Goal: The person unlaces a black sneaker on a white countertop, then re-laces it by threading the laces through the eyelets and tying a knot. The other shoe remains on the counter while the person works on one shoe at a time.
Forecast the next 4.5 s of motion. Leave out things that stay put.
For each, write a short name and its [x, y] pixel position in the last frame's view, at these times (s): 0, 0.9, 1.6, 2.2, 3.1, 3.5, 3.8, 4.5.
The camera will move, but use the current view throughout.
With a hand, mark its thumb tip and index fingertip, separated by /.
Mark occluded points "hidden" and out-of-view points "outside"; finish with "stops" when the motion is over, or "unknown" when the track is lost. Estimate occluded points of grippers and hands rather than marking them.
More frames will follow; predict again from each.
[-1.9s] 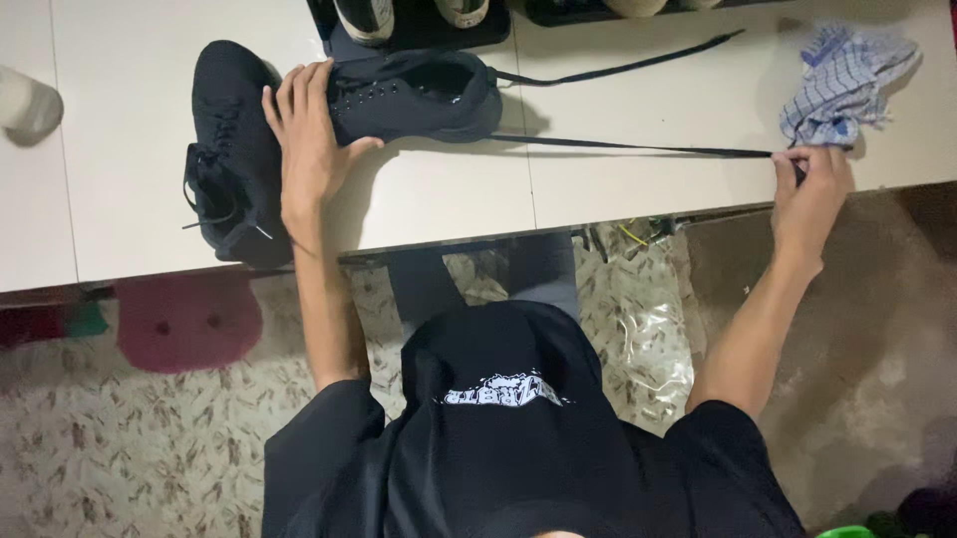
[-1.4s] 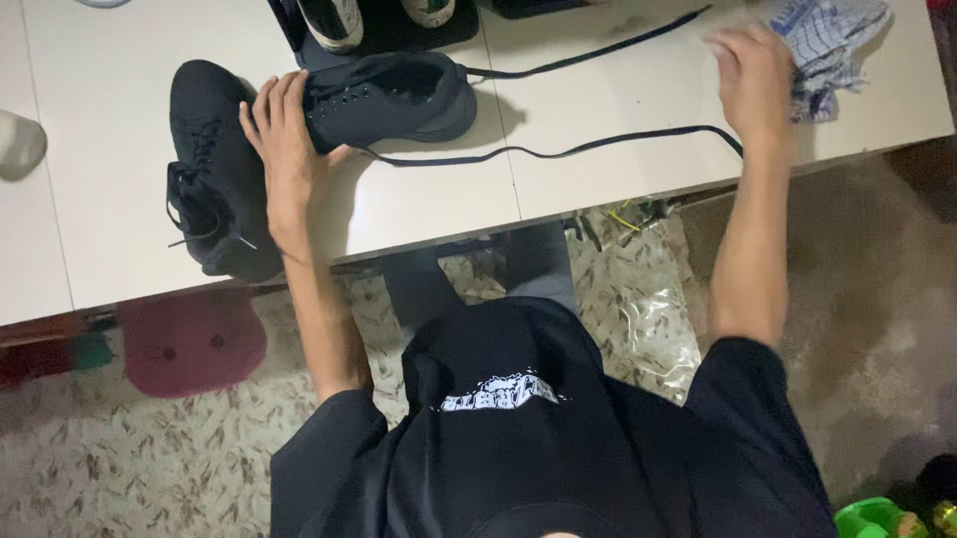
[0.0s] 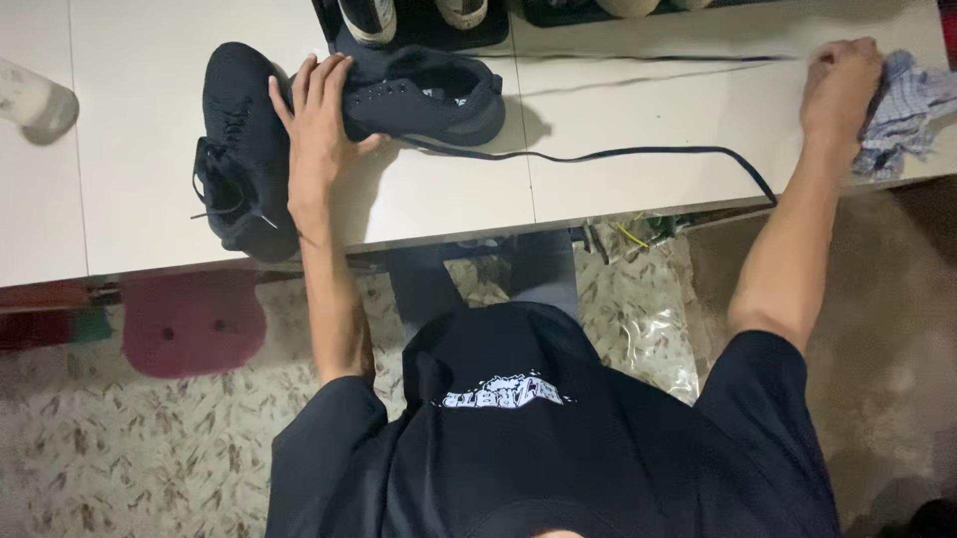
black sneaker: [411, 99] [377, 101] [411, 104] [464, 131] [478, 126] stops
black shoelace: [643, 58] [607, 149] [619, 163] [619, 163] [564, 85] [582, 58] [580, 55] [618, 46]
blue checked cloth: [905, 114] [865, 117] stops
left hand: [383, 149]/[348, 63] [505, 59]/[503, 17] [417, 114]/[369, 81] [459, 141]/[429, 94] [377, 159]/[392, 138] [329, 145]/[335, 106] [350, 71]/[348, 47] [459, 69]/[449, 66]
right hand: [830, 55]/[829, 50] [491, 108]/outside [466, 144]/[471, 75] [484, 220]/[504, 163] [678, 139]/[664, 134] [815, 111]/[802, 68] [824, 42]/[808, 21] [501, 74]/[502, 59]

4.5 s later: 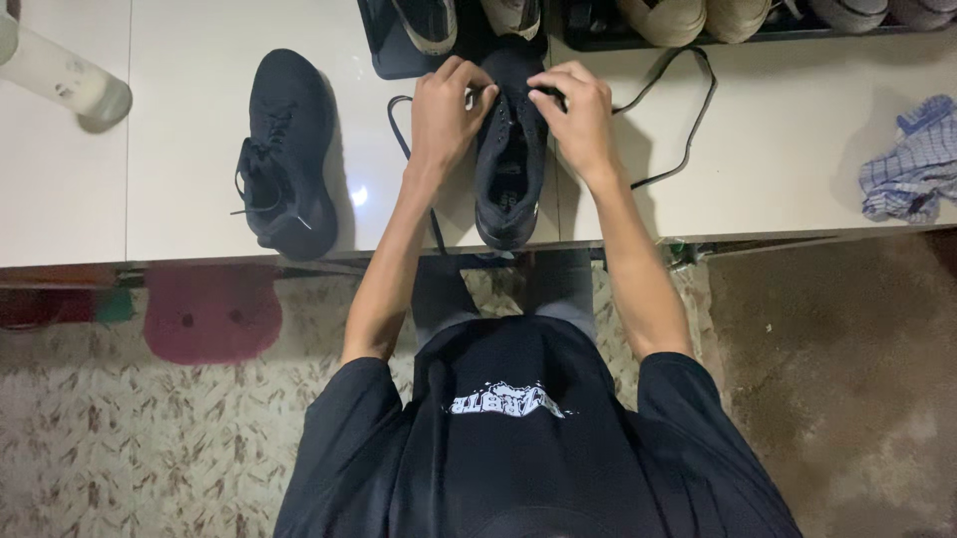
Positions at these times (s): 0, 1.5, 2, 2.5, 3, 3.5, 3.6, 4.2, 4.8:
black shoelace: [658, 78] [641, 94] [663, 71] [659, 60] [657, 59] [650, 59] [646, 54] [594, 94] [590, 108]
left hand: [494, 88]/[485, 84] [478, 108]/[500, 90] [489, 118]/[495, 92] [492, 115]/[496, 89] [494, 114]/[497, 87] [498, 102]/[491, 89] [499, 104]/[492, 89] [419, 115]/[412, 108] [486, 112]/[482, 103]
right hand: [535, 95]/[536, 81] [623, 196]/[627, 186] [560, 114]/[564, 107] [516, 93]/[522, 83] [513, 100]/[516, 87] [526, 100]/[523, 90] [543, 98]/[536, 89] [477, 227]/[491, 185] [481, 226]/[492, 193]

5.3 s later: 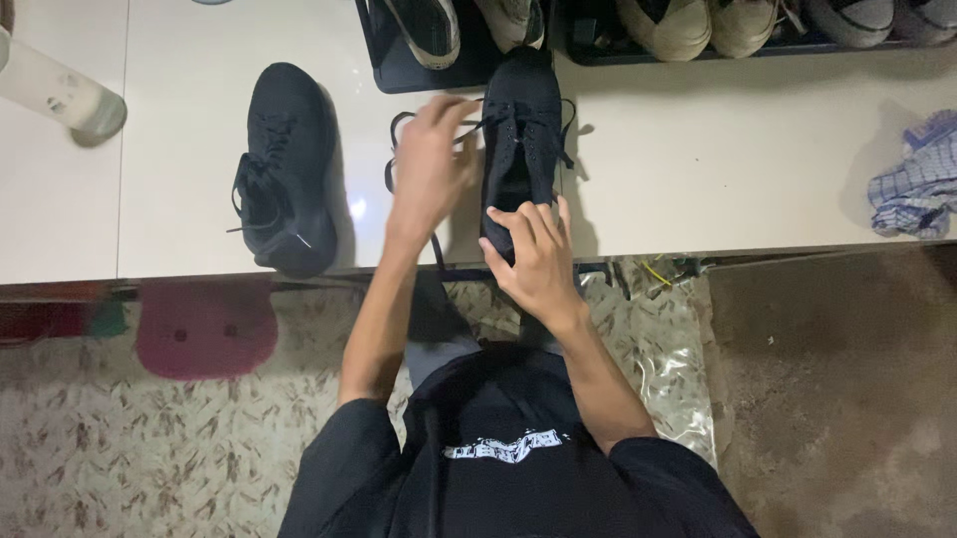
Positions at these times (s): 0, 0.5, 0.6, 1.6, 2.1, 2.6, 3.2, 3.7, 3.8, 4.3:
black shoelace: [467, 127] [446, 123] [445, 121] [391, 195] [393, 192] [394, 188] [397, 186] [396, 184] [396, 184] [415, 192]
left hand: [472, 137]/[470, 112] [389, 147]/[388, 143] [383, 166]/[385, 158] [476, 135]/[479, 105] [489, 117]/[485, 120] [497, 116]/[493, 107] [494, 112]/[489, 120] [495, 108]/[489, 115] [496, 107]/[492, 112] [518, 120]/[510, 123]
right hand: [484, 244]/[494, 211] [482, 246]/[492, 210] [482, 245]/[492, 210] [483, 250]/[491, 212] [485, 245]/[489, 212] [533, 130]/[533, 112] [518, 113]/[520, 114] [523, 119]/[522, 108] [522, 125]/[522, 110] [538, 126]/[535, 121]

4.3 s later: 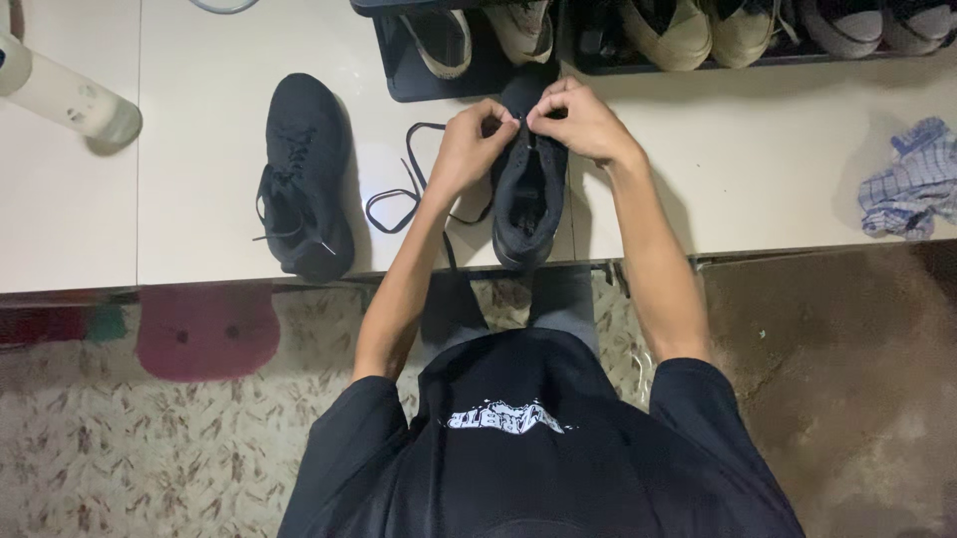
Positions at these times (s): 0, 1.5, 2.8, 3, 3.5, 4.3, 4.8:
black sneaker: [529, 167] [525, 189] [587, 172] stops
black shoelace: [410, 194] [474, 213] [476, 195] [484, 191] [443, 133] [476, 191] [466, 221]
left hand: [513, 122]/[504, 126] [458, 154]/[458, 113] [463, 204]/[468, 199] [449, 206]/[449, 208] [295, 182]/[308, 183] [442, 193]/[444, 191] [399, 146]/[413, 137]
right hand: [532, 128]/[530, 123] [532, 252]/[521, 240] [509, 217]/[506, 168] [528, 183]/[524, 181] [621, 83]/[614, 81] [501, 201]/[498, 189] [506, 224]/[499, 208]

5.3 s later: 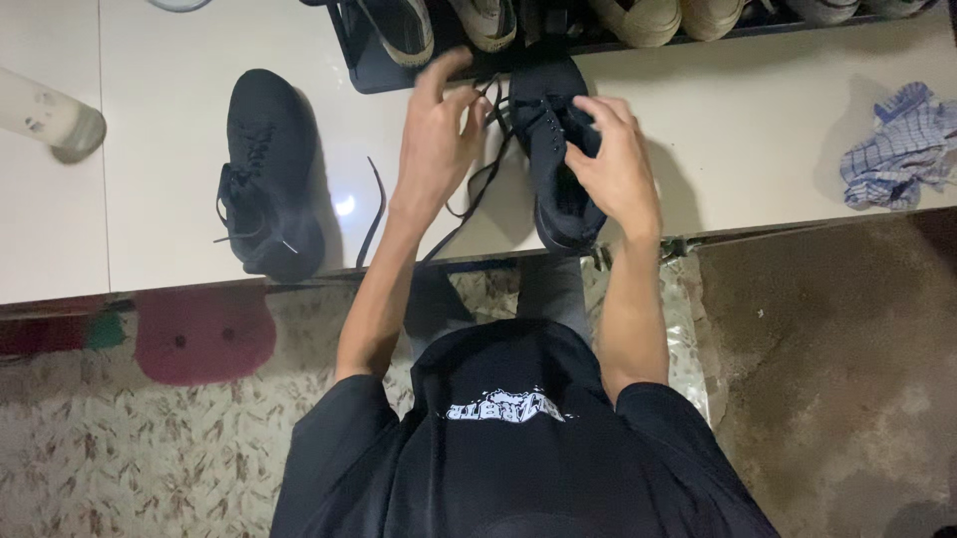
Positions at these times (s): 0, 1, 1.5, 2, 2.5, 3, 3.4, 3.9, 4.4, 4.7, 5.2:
black sneaker: [559, 149] [506, 166] stops
black shoelace: [486, 172] [542, 133] [529, 126] [569, 107] [587, 143] [553, 126] stops
left hand: [475, 95]/[472, 94] [506, 122]/[500, 122] [514, 126]/[510, 119] [517, 173]/[492, 92] [464, 137]/[452, 98] [476, 158]/[452, 127] [488, 165]/[463, 136] [500, 171]/[452, 135] [448, 139]/[449, 138] [471, 141]/[462, 140] [463, 142]/[453, 138]
right hand: [570, 141]/[577, 97] [538, 132]/[532, 119] [539, 125]/[530, 116] [634, 107]/[629, 101] [621, 131]/[627, 109] [553, 128]/[556, 124] [562, 134]/[564, 128] [566, 124]/[561, 126] [559, 129]/[557, 128] [567, 121]/[564, 121] [574, 119]/[567, 121]

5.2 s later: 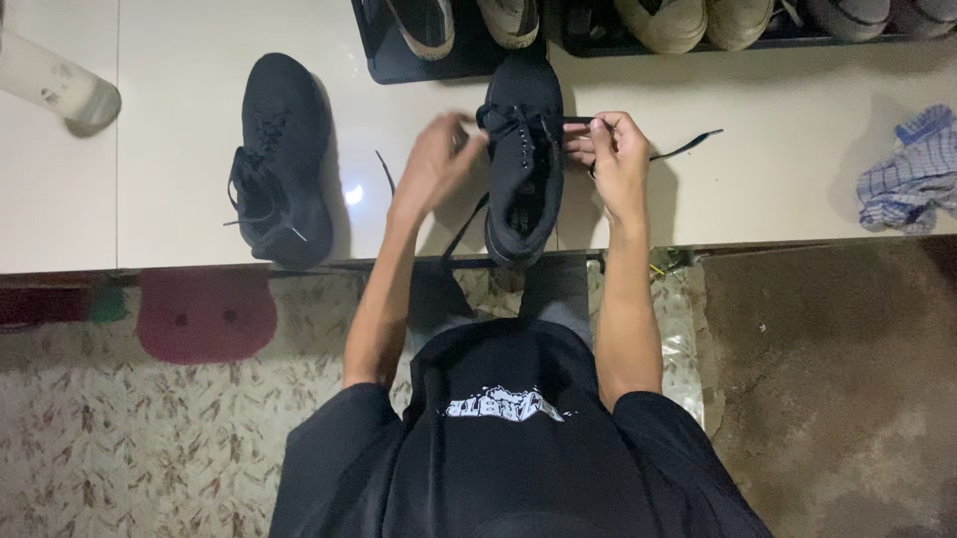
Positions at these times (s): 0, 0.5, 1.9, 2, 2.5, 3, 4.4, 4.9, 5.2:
black shoelace: [577, 121] [581, 143] [613, 135] [612, 133] [577, 127] [630, 151] [569, 121] [582, 125] [573, 129]
left hand: [483, 134]/[472, 130] [491, 140]/[490, 138] [455, 109]/[454, 88] [486, 125]/[467, 97] [545, 170]/[521, 137] [534, 157]/[514, 138] [540, 121]/[534, 109] stops
right hand: [596, 118]/[588, 119] [567, 157]/[579, 106] [649, 139]/[636, 145] [639, 150]/[635, 142] [581, 130]/[582, 122] [685, 169]/[685, 161] [566, 123]/[571, 115] [574, 129]/[575, 113] [580, 139]/[578, 124]

